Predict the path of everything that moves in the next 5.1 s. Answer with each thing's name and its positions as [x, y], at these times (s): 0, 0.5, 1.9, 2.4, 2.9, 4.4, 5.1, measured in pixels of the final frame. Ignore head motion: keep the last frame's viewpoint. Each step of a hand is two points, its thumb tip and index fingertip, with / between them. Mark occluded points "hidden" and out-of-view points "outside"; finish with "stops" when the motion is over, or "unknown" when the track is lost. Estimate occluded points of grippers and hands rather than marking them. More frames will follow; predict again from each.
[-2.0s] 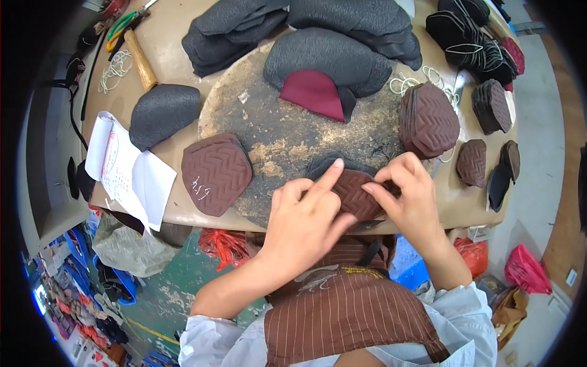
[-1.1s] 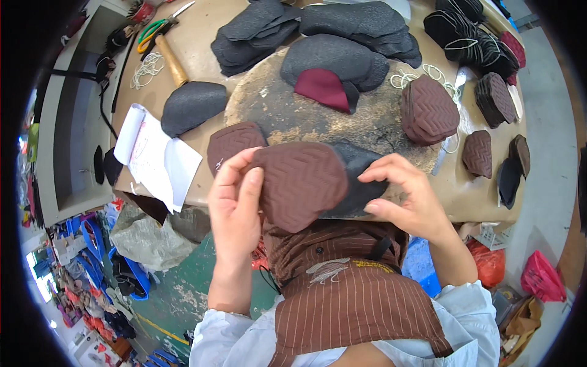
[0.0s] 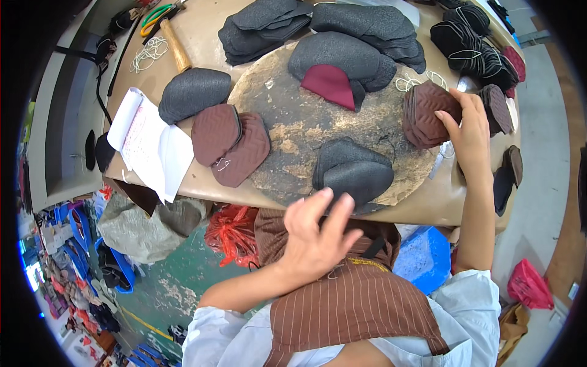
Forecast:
brown quilted fabric piece: [435, 113] [449, 138] [356, 183] [352, 183] [351, 180] [236, 156] [236, 156]
brown quilted fabric piece: hidden [426, 112] [426, 112] [426, 112] [426, 112] [436, 143] [359, 177]
left hand: [349, 229]/[338, 194] [328, 176]/[329, 139] [310, 221]/[318, 186] [318, 225]/[320, 193] [341, 241]/[335, 202] [341, 232]/[342, 191] [329, 235]/[334, 204]
right hand: [443, 111]/[452, 90] [458, 139]/[461, 129] [368, 176]/[367, 173] [361, 171]/[362, 168] [358, 171]/[361, 166] [441, 146]/[447, 135] [366, 168]/[369, 159]

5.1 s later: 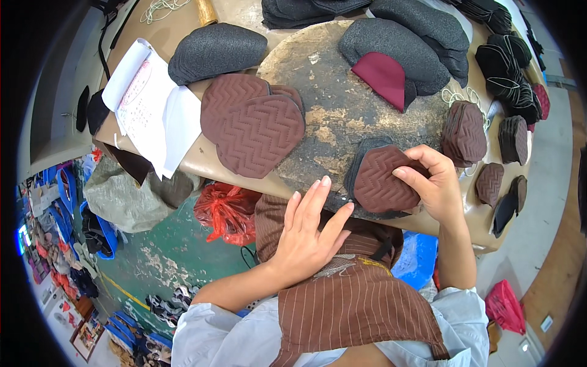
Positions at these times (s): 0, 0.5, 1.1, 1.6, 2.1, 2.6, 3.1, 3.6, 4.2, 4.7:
brown quilted fabric piece: [388, 180] [386, 181] [386, 178] [386, 176] [318, 156] [271, 117] stops
brown quilted fabric piece: [469, 132] [469, 132] [469, 132] [469, 132] [469, 132] [477, 137] [385, 185] [382, 183] stops
left hand: [342, 233]/[356, 204] [332, 220]/[360, 199] [349, 217]/[353, 203] [372, 205]/[369, 176] [295, 132]/[275, 87] [349, 233]/[362, 197] [342, 230]/[356, 204] [336, 229]/[354, 208] [348, 219]/[350, 208] [366, 210]/[365, 185]
right hand: [396, 171]/[400, 163] [394, 175]/[399, 166] [390, 172]/[396, 162] [405, 178]/[422, 178] [448, 170]/[466, 149] [480, 140]/[494, 130] [390, 175]/[393, 165] [390, 174]/[394, 165] [387, 173]/[394, 165] [405, 183]/[421, 181]

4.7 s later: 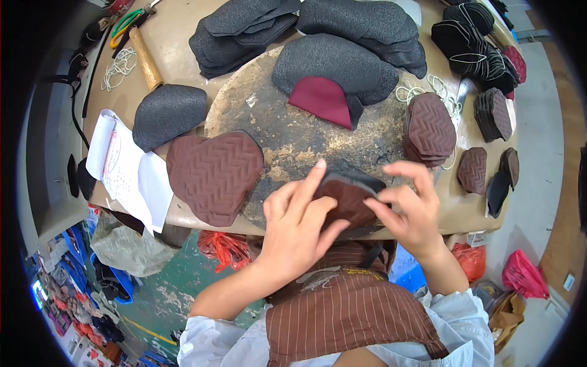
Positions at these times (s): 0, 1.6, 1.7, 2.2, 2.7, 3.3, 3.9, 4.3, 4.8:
brown quilted fabric piece: [348, 199] [212, 174] [212, 174] [212, 174] [212, 174] [212, 174] hidden hidden hidden
brown quilted fabric piece: [432, 126] [352, 201] [351, 201] [350, 200] [350, 201] [350, 208] [217, 158] stops
tied bundle of maroon fabric pieces: [515, 63] [515, 63] [515, 63] [515, 63] [515, 63] [515, 63] [511, 66] [505, 52] [340, 40]
left hand: [340, 228]/[329, 208] [322, 250]/[328, 229] [322, 251]/[328, 230] [317, 245]/[326, 224] [346, 245]/[327, 227] [330, 211]/[339, 190] [194, 168]/[161, 143] [200, 183]/[178, 161] [359, 110]/[203, 5]
right hand: [371, 197]/[387, 192] [354, 187]/[357, 178] [353, 187]/[357, 178] [350, 186]/[356, 176] [369, 197]/[379, 190] [362, 212]/[369, 183] [522, 68]/[519, 76] [504, 52]/[504, 62] [412, 70]/outside

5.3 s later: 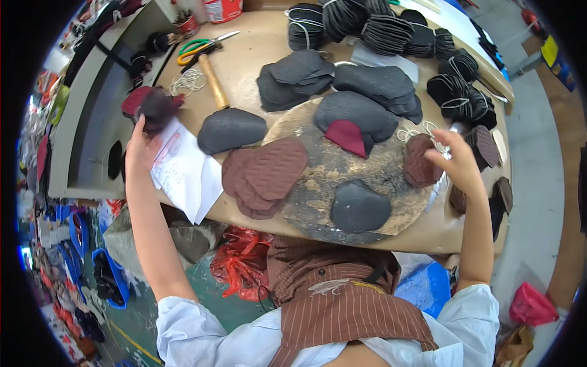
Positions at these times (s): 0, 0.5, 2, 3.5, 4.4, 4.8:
brown quilted fabric piece: [422, 159] [428, 170] [362, 215] [363, 214] [268, 172] [268, 172]
brown quilted fabric piece: hidden hidden [425, 163] [425, 163] [425, 166] [442, 182]
tied bundle of maroon fabric pieces: [151, 107] [165, 68] stops
left hand: [143, 117]/[150, 121] [349, 255]/[351, 223] [340, 261]/[344, 238] [352, 222]/[356, 192] [349, 255]/[352, 217] [354, 261]/[361, 230]
right hand: [429, 157]/[431, 132] [436, 174]/[448, 158] [371, 203]/[370, 198] [379, 220]/[388, 214] [429, 168]/[435, 147] [446, 175]/[444, 165]

